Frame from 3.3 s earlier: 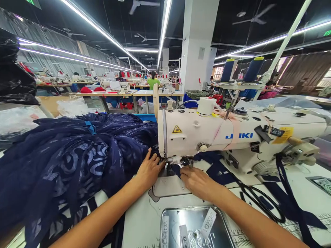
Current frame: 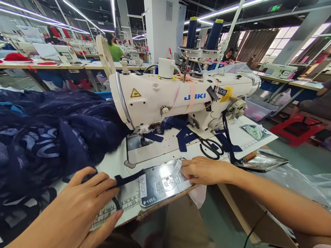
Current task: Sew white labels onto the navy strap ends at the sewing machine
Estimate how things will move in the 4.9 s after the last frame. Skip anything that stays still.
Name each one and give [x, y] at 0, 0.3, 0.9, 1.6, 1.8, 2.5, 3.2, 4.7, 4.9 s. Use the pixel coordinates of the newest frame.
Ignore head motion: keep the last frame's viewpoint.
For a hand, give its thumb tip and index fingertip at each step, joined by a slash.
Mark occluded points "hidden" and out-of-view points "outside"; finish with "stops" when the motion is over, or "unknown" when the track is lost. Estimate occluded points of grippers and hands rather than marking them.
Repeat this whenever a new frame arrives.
navy fabric strap: [127, 179] [137, 177] [137, 158] [130, 166] [124, 175] [131, 167] [144, 146] [137, 155] [139, 153]
white printed label: hidden [183, 179] [178, 146] [149, 172] [130, 167] [133, 160] hidden [135, 153] [137, 151]
small navy fabric piece: [182, 143] [182, 143] [182, 143] [182, 143] [182, 143] [182, 143] [178, 138] [145, 151] [145, 151]
left hand: [123, 202]/[121, 200] [131, 166]/[144, 163] [133, 149]/[137, 151] [134, 159]/[133, 166] [134, 163]/[136, 168] [134, 163]/[138, 162] [138, 146]/[142, 152] [134, 158]/[134, 162] [135, 157]/[136, 160]
right hand: [194, 179]/[193, 183] [193, 176]/[192, 179] [180, 147]/[174, 147] [152, 162]/[155, 163] [133, 157]/[138, 158] [133, 157]/[138, 160] [176, 142]/[182, 137] [147, 148]/[147, 153] [146, 149]/[147, 153]

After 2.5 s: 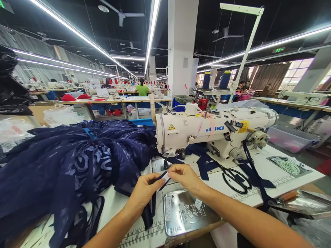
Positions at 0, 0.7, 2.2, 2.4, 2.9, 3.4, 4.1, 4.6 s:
navy fabric strap: [163, 183] [170, 166] [163, 175] [166, 173] [167, 174] [167, 175] [166, 174] [167, 167]
white printed label: [165, 177] hidden [162, 172] [163, 171] [164, 171] [165, 172] [164, 171] hidden
small navy fabric piece: [203, 172] [200, 162] [168, 172] [169, 172] [170, 172] [168, 173] [166, 173] [167, 167]
left hand: [168, 180]/[168, 180] [166, 166]/[168, 173] [161, 177]/[160, 181] [163, 176]/[163, 179] [165, 178]/[163, 183] [165, 178]/[164, 182] [162, 181]/[164, 184] [167, 175]/[168, 178]
right hand: [166, 174]/[168, 178] [198, 167]/[203, 162] [171, 170]/[171, 174] [171, 170]/[171, 175] [170, 170]/[170, 175] [172, 178]/[170, 181] [173, 175]/[165, 176] [175, 170]/[168, 167]

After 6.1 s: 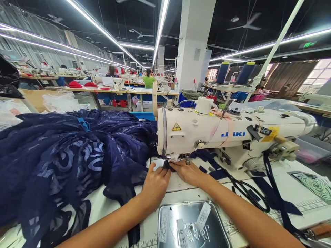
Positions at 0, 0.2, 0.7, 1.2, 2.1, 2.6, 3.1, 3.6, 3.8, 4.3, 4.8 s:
navy fabric strap: [168, 165] [166, 168] [166, 168] [164, 168] [161, 169] [161, 169] [165, 165] [165, 165] [166, 166] [169, 166] [169, 167]
left hand: [165, 175]/[170, 174] [155, 175]/[161, 177] [160, 175]/[167, 173] [149, 167]/[158, 165] [152, 175]/[155, 172] [153, 176]/[155, 175] [158, 178]/[166, 174] [157, 172]/[166, 169] [156, 171]/[164, 166] [159, 167]/[161, 162] [159, 166]/[161, 164]
right hand: [176, 168]/[169, 165] [174, 175]/[171, 170] [173, 176]/[167, 172] [173, 176]/[168, 176] [174, 176]/[168, 175] [175, 176]/[168, 175] [174, 175]/[167, 173] [172, 177]/[167, 168] [173, 174]/[169, 166] [178, 180]/[177, 176] [180, 176]/[178, 179]

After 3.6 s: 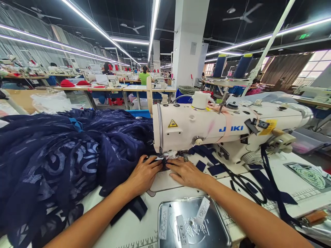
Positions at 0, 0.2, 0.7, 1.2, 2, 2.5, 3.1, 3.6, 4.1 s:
small navy fabric piece: [165, 164] [165, 164] [170, 164] [170, 166] [169, 164] [172, 163] hidden hidden hidden
navy fabric strap: [138, 207] [138, 207] [138, 207] [138, 207] [138, 207] [141, 207] outside [166, 204] [151, 219]
left hand: [155, 171]/[164, 167] [154, 169]/[162, 164] [157, 165]/[159, 160] [157, 164]/[159, 162] [158, 161]/[160, 160] [144, 186]/[149, 184] [156, 190]/[161, 194] [164, 179]/[164, 181] [163, 180]/[162, 183]
right hand: [170, 174]/[166, 166] [171, 172]/[167, 163] [177, 177]/[176, 173] [179, 173]/[176, 176] [175, 172]/[173, 174] [178, 170]/[178, 169] [190, 171]/[184, 170] [209, 213]/[209, 215] [195, 232]/[194, 227]

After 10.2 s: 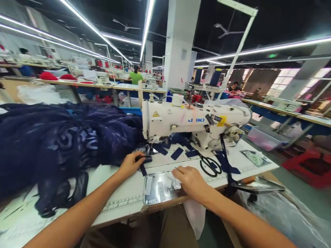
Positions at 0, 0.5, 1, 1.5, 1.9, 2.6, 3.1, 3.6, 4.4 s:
navy fabric strap: [144, 162] [144, 163] [143, 162] [136, 167] [131, 170] [130, 172] [154, 155] [149, 160] [148, 161]
bunch of white labels: [176, 183] [170, 184] [169, 187] stops
white printed label: hidden hidden [168, 179] [139, 164] [139, 157] [138, 162] hidden hidden [148, 157]
small navy fabric piece: [177, 154] [177, 154] [177, 154] [177, 154] [177, 154] [177, 154] [175, 154] [160, 158] [154, 161]
left hand: [146, 157]/[145, 159] [146, 159]/[145, 161] [145, 160]/[145, 162] [141, 156]/[140, 162] [139, 155]/[139, 163] [142, 161]/[140, 165] [152, 155]/[150, 160] [148, 162]/[146, 165] [145, 162]/[144, 167]
right hand: [184, 177]/[176, 178] [177, 173]/[174, 174] [168, 175]/[169, 180] [145, 159]/[148, 161] [143, 154]/[145, 157] [148, 158]/[149, 156] [173, 158]/[176, 156] [167, 152]/[164, 151] [156, 159]/[155, 162]

